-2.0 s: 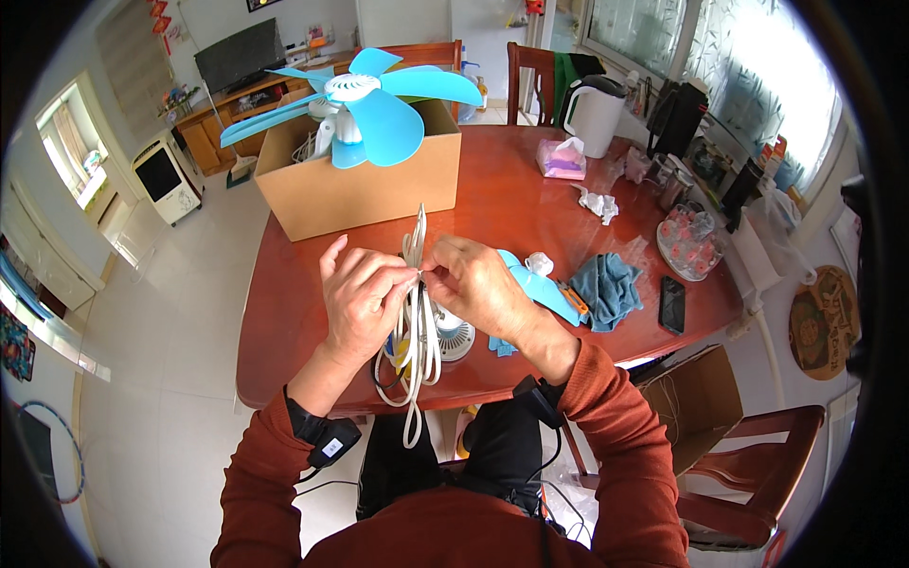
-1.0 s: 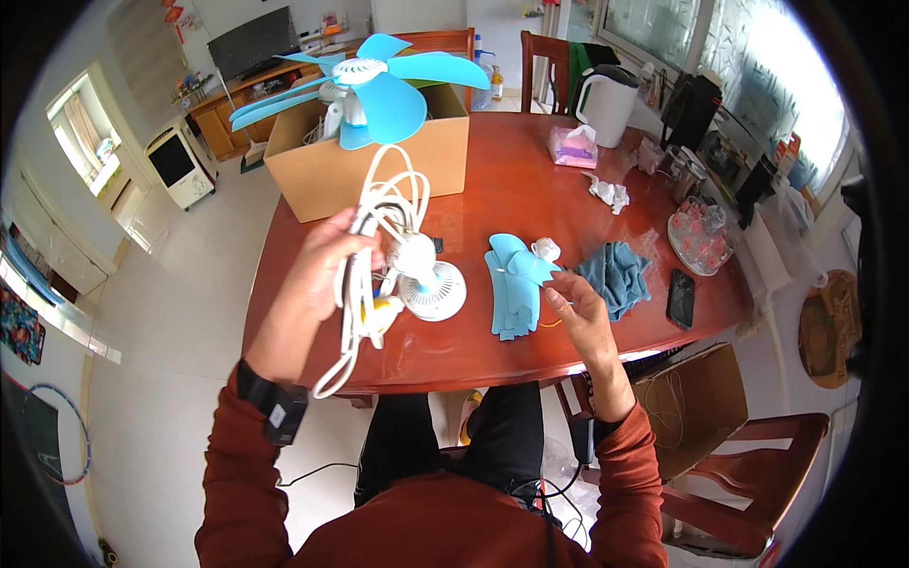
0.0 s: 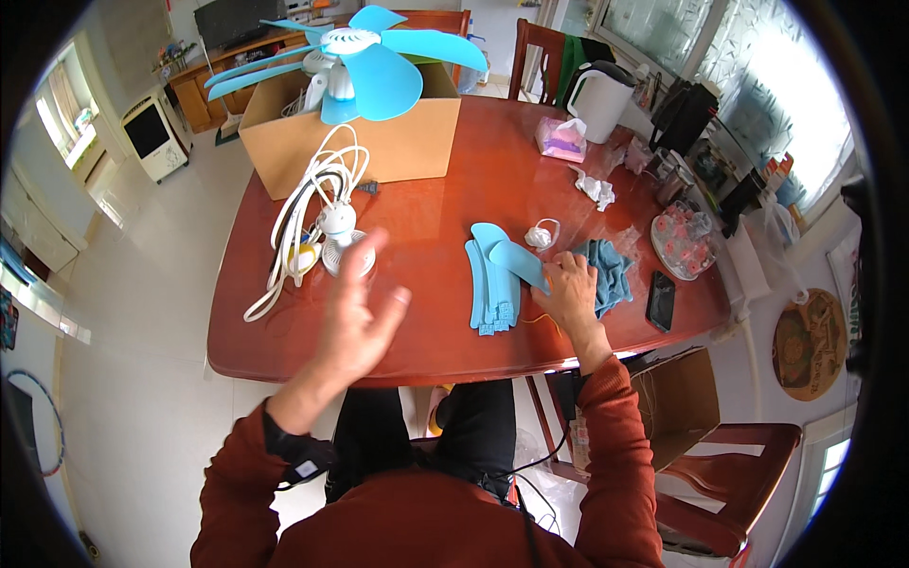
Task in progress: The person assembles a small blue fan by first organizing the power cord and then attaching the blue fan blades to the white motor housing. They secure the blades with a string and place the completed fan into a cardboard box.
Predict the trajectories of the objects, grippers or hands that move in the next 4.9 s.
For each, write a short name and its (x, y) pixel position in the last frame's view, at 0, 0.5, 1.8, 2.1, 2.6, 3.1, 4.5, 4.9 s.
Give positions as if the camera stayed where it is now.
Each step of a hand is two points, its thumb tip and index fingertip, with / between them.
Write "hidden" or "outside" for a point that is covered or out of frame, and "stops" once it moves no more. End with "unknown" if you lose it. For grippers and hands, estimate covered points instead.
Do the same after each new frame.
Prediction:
stack of blue fan blades: (491, 281) (491, 281) (479, 283) (478, 289) (439, 325) (418, 343) (431, 289) (428, 284)
left hand: (400, 297)/(379, 243) (479, 292)/(466, 288) (481, 309)/(485, 295) (478, 313)/(479, 298) (419, 391)/(440, 403) (433, 375)/(441, 368) (443, 310)/(430, 279) (443, 307)/(436, 280)
right hand: (539, 286)/(547, 271) (524, 278)/(534, 271) (513, 287)/(507, 286) (491, 300)/(494, 297) (455, 368)/(465, 325) (444, 379)/(468, 320) (448, 319)/(476, 261) (449, 305)/(435, 248)

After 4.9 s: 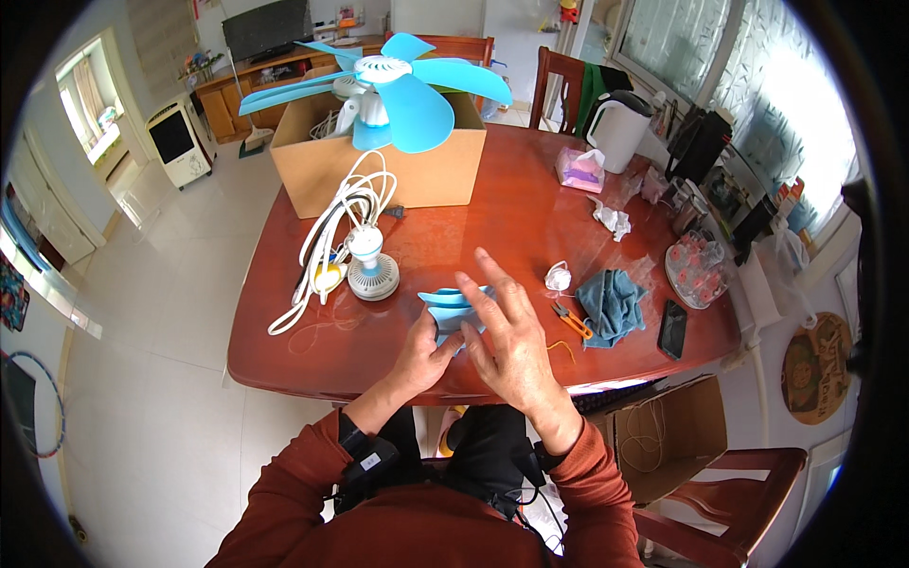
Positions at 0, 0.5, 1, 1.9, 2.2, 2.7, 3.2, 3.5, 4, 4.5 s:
stack of blue fan blades: (449, 308) (468, 325) (478, 343) (478, 355) (470, 356) (459, 320) (473, 330) (483, 331) (480, 337) (466, 335)
blue-gray cloth: (612, 305) (612, 305) (608, 301) (540, 313) (517, 316) (622, 299) (609, 307) stops
left hand: (463, 331)/(457, 305) (467, 349)/(462, 313) (467, 369)/(460, 321) (463, 383)/(459, 317) (471, 367)/(472, 309) (467, 320)/(462, 302) (470, 313)/(474, 308) (466, 318)/(481, 306) (465, 320)/(477, 313) (460, 333)/(466, 314)
right hand: (470, 330)/(460, 275) (509, 323)/(510, 302) (615, 291)/(630, 288) (578, 272)/(543, 273) (521, 297)/(513, 298) (636, 263)/(649, 252) (487, 339)/(503, 330) (520, 329)/(512, 326) (502, 336)/(507, 326) (484, 341)/(485, 320)

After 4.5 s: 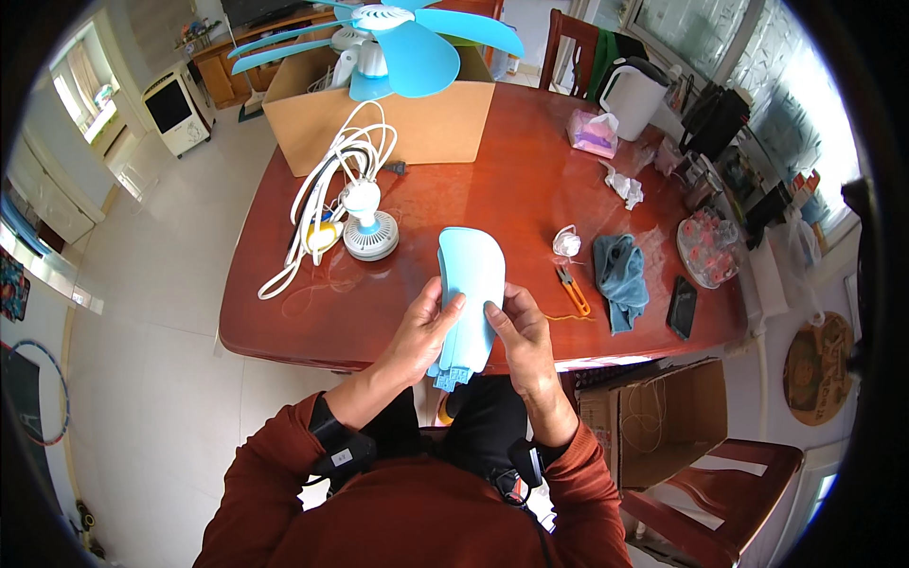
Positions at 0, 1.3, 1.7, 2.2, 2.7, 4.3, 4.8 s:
stack of blue fan blades: (469, 300) (478, 333) (474, 334) (465, 317) (456, 306) (469, 286) (480, 286)
ball of white string: (567, 244) (567, 244) (567, 244) (567, 244) (567, 244) (562, 234) (526, 273)
left hand: (462, 297)/(469, 278) (488, 322)/(483, 304) (484, 323)/(483, 305) (457, 293)/(476, 301) (443, 270)/(468, 287) (467, 279)/(476, 269) (475, 282)/(487, 272)
right hand: (487, 307)/(489, 285) (503, 290)/(503, 283) (507, 284)/(504, 276) (500, 282)/(477, 275) (461, 328)/(471, 310) (554, 236)/(563, 211) (508, 282)/(518, 259)

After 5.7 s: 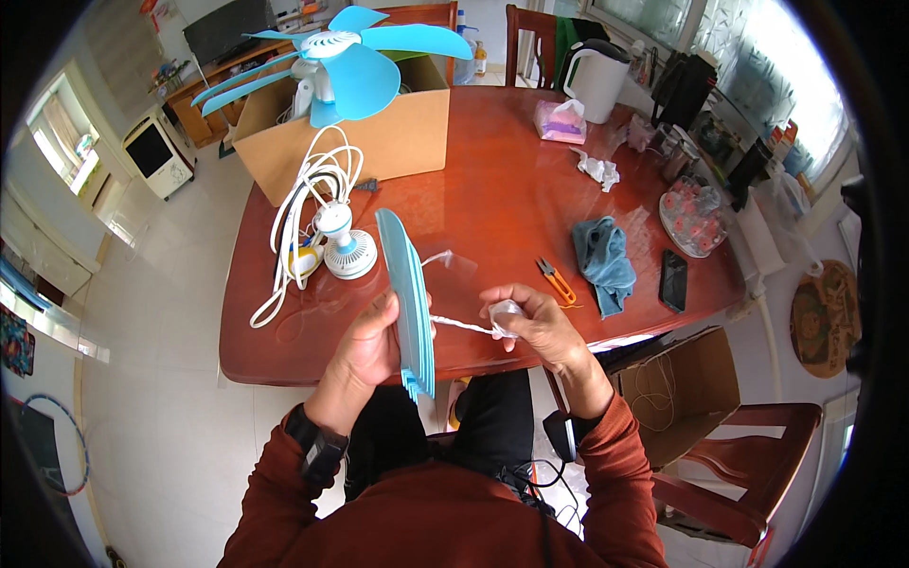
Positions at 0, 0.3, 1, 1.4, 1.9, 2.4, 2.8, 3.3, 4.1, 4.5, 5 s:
stack of blue fan blades: (411, 302) (418, 291) (460, 322) (435, 328) (417, 292) (458, 393) (399, 291) (419, 290) stops
ball of white string: (506, 317) (509, 339) (506, 322) (504, 312) (496, 313) (486, 314) (487, 300) (488, 284) stops
orange thread snips: (558, 281) (558, 281) (558, 281) (558, 281) (558, 281) (558, 281) (558, 281) (544, 267) (500, 267) (481, 260) (502, 254)
left hand: (384, 298)/(414, 290) (421, 290)/(426, 284) (454, 340)/(468, 325) (417, 335)/(446, 327) (421, 307)/(416, 295) (445, 407)/(458, 384) (387, 273)/(414, 264) (408, 271)/(422, 277) (405, 272)/(418, 274) (412, 277)/(426, 280) (409, 274)/(425, 280)
right hand: (496, 318)/(486, 299) (488, 360)/(491, 342) (489, 278)/(477, 277) (495, 282)/(490, 287) (463, 363)/(474, 359) (461, 327)/(457, 326) (458, 291)/(466, 300) (541, 272)/(546, 259) (498, 269)/(499, 262) (472, 265)/(490, 250) (493, 254)/(508, 250)

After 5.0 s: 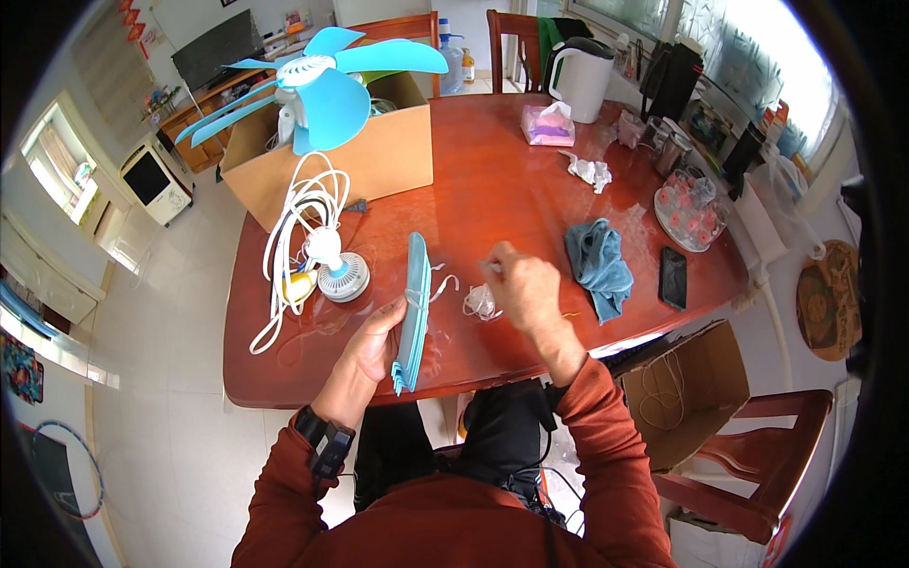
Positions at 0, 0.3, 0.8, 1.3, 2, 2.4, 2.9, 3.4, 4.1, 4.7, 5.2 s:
stack of blue fan blades: (415, 311) (424, 313) (420, 332) (404, 344) (404, 337) (398, 336) (419, 324) (433, 324) (428, 335) (422, 318) (436, 322)
orange thread snips: (493, 267) (538, 274) (551, 277) stops
left hand: (401, 294)/(418, 298) (407, 301)/(431, 302) (405, 323)/(445, 302) (387, 348)/(438, 318) (392, 326)/(423, 302) (380, 319)/(421, 304) (403, 309)/(420, 299) (438, 328)/(421, 313) (415, 337)/(399, 334) (409, 321)/(408, 293) (396, 360)/(423, 327)
right hand: (485, 267)/(500, 262) (524, 268)/(534, 254) (487, 302)/(478, 304) (464, 289)/(455, 294) (419, 370)/(417, 358) (431, 353)/(444, 352) (457, 336)/(441, 319) (451, 347)/(452, 340) (449, 346)/(453, 341) (472, 308)/(463, 303) (483, 264)/(473, 273)

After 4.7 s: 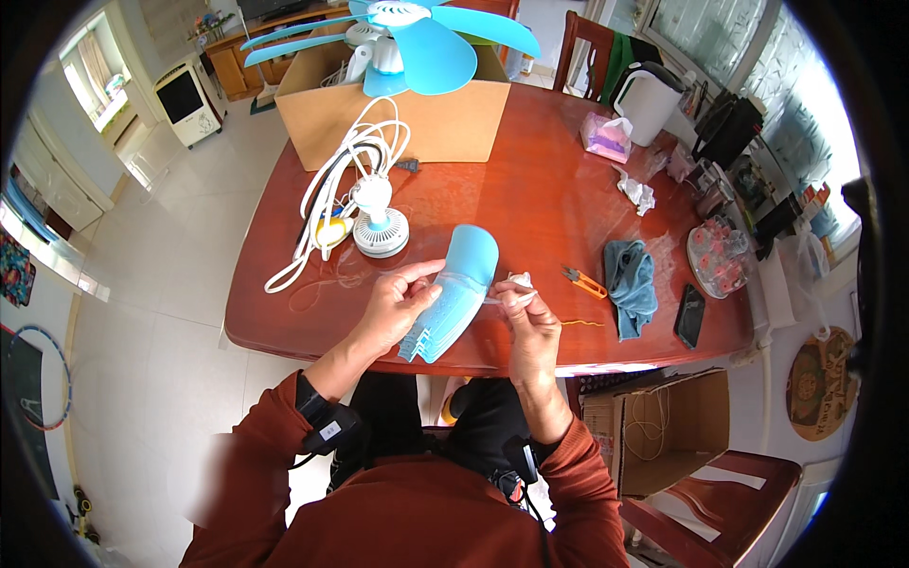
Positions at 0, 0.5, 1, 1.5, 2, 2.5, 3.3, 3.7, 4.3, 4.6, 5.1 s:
stack of blue fan blades: (456, 293) (474, 300) (432, 308) (438, 321) (431, 329) (446, 325) (444, 324) (451, 311) (452, 313) (445, 330) (434, 333)
left hand: (440, 292)/(445, 264) (422, 330)/(461, 302) (444, 352)/(442, 343) (413, 321)/(421, 310) (428, 337)/(427, 337) (444, 321)/(445, 312) (447, 323)/(446, 319) (441, 324)/(447, 315) (440, 320)/(439, 316) (432, 341)/(422, 342) (446, 330)/(445, 327)
right hand: (510, 294)/(501, 287) (534, 253)/(522, 260) (491, 286)/(475, 296) (477, 273)/(463, 282) (448, 279)/(436, 293) (420, 316)/(409, 313) (455, 340)/(458, 335) (467, 322)/(463, 308) (474, 327)/(480, 325) stops

